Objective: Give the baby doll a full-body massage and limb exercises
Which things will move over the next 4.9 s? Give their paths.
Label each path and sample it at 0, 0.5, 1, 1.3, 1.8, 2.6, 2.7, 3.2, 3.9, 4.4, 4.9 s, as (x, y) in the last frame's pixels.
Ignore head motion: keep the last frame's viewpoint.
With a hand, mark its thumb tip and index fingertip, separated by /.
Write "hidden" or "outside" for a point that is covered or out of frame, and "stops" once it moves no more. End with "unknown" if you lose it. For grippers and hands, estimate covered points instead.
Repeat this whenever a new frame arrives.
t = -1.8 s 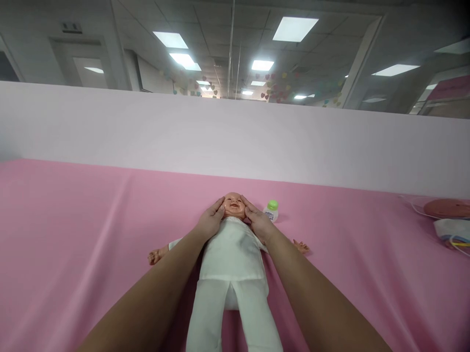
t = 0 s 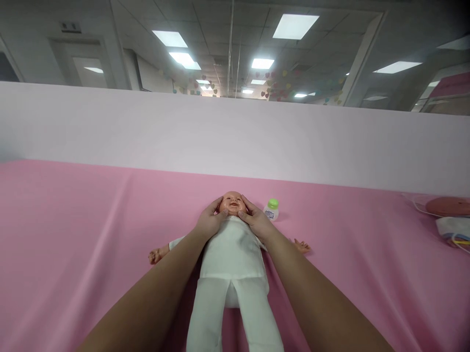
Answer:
baby doll in white outfit: (233, 258) (232, 258) (232, 258) (232, 258) (233, 258) (231, 257) (231, 257) (231, 256) (231, 258) (237, 260) (234, 272)
left hand: (228, 209)/(223, 197) (228, 208)/(225, 198) (231, 212)/(224, 197) (226, 206)/(222, 198) (232, 213)/(222, 198) (230, 213)/(222, 198) (230, 213)/(222, 198) (224, 208)/(221, 199) (229, 215)/(221, 200) (242, 197)/(239, 193) (268, 193)/(278, 206)
right hand: (238, 211)/(241, 196) (238, 208)/(240, 196) (235, 213)/(241, 195) (242, 206)/(240, 195) (234, 212)/(242, 195) (232, 215)/(241, 196) (232, 214)/(241, 196) (237, 210)/(240, 197) (238, 210)/(241, 198) (272, 204)/(267, 196) (274, 216)/(269, 199)

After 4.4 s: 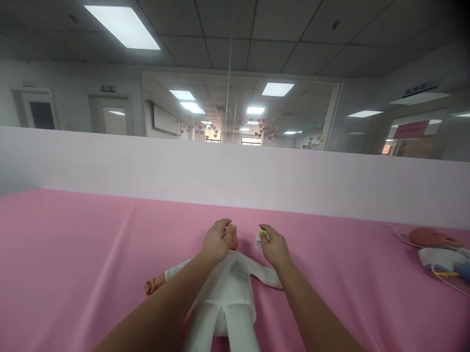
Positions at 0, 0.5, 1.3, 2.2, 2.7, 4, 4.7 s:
baby doll in white outfit: (229, 286) (225, 298) stops
left hand: (234, 227)/(233, 223) (259, 224)/(268, 236) (205, 237)/(224, 246) (194, 239)/(222, 240) (196, 240)/(221, 242) (192, 237)/(217, 238) (183, 234)/(207, 234)
right hand: (262, 234)/(259, 226) (266, 247)/(261, 229) (236, 250)/(233, 233) (185, 327)/(193, 262) (184, 325)/(192, 264) (182, 329)/(194, 260) (182, 343)/(189, 270)

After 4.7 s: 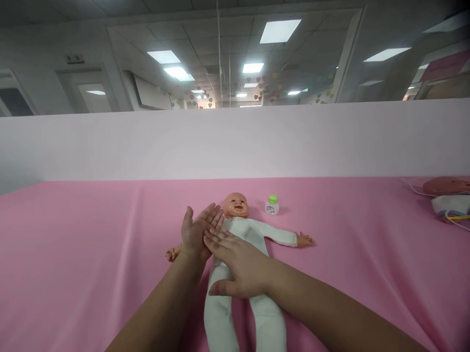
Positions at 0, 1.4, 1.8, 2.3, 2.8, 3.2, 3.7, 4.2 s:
left hand: (190, 206)/(215, 204) (232, 229)/(230, 221) (243, 260)/(249, 240) (246, 236)/(247, 222) (230, 230)/(230, 222) (229, 233)/(228, 220) (228, 233)/(225, 218) (251, 252)/(258, 237)
right hand: (208, 299)/(203, 238) (244, 242)/(243, 221) (255, 236)/(253, 223) (255, 239)/(253, 225) (259, 241)/(255, 227) (238, 273)/(228, 240) (255, 242)/(258, 227) (255, 243)/(258, 227)

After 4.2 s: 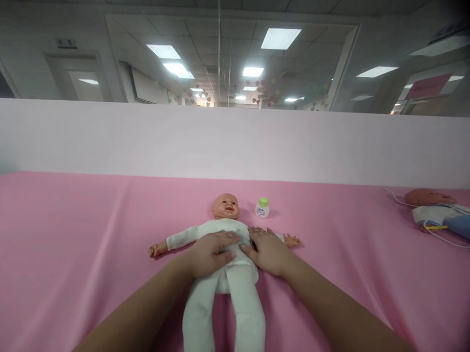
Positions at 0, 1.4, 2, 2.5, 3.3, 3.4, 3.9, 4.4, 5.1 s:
left hand: (236, 256)/(245, 241) (214, 232)/(215, 224) (180, 239)/(178, 224) (176, 231)/(170, 220) (172, 220)/(171, 221) (175, 221)/(174, 220) (175, 218)/(174, 218) (175, 215)/(174, 218) (175, 219)/(175, 217)
right hand: (242, 247)/(246, 230) (244, 246)/(245, 229) (276, 244)/(283, 242) (273, 233)/(286, 234) (287, 218)/(287, 216) (284, 221)/(282, 219) (282, 223)/(279, 223) (279, 217)/(284, 226) (282, 224)/(277, 219)

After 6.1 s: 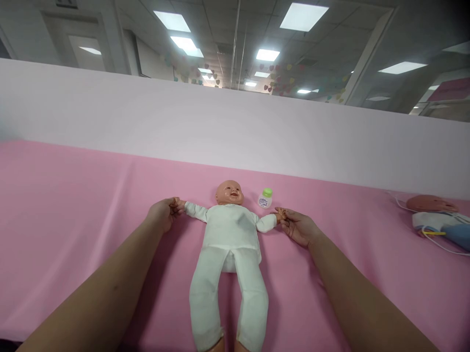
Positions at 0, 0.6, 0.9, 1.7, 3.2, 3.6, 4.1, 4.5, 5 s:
right hand: (284, 214)/(278, 209) (282, 207)/(280, 216) (283, 209)/(279, 212) (280, 208)/(280, 217) (282, 218)/(278, 210) (280, 212)/(279, 216) (280, 218)/(279, 211) (279, 212)/(282, 218) (284, 211)/(282, 205)

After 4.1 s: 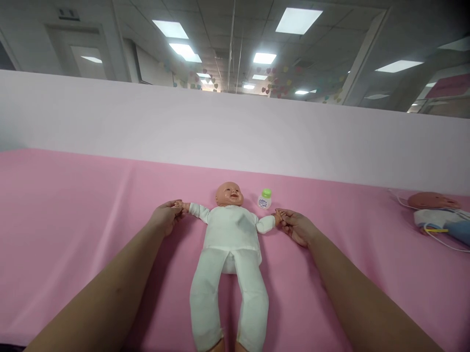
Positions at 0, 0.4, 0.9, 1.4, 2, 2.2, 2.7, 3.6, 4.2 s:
right hand: (280, 218)/(279, 212) (278, 213)/(282, 219) (284, 212)/(282, 206) (272, 221)/(271, 219) (273, 208)/(279, 204) (258, 221)/(258, 211) (249, 233)/(236, 226) (272, 212)/(277, 210) (253, 236)/(241, 227)

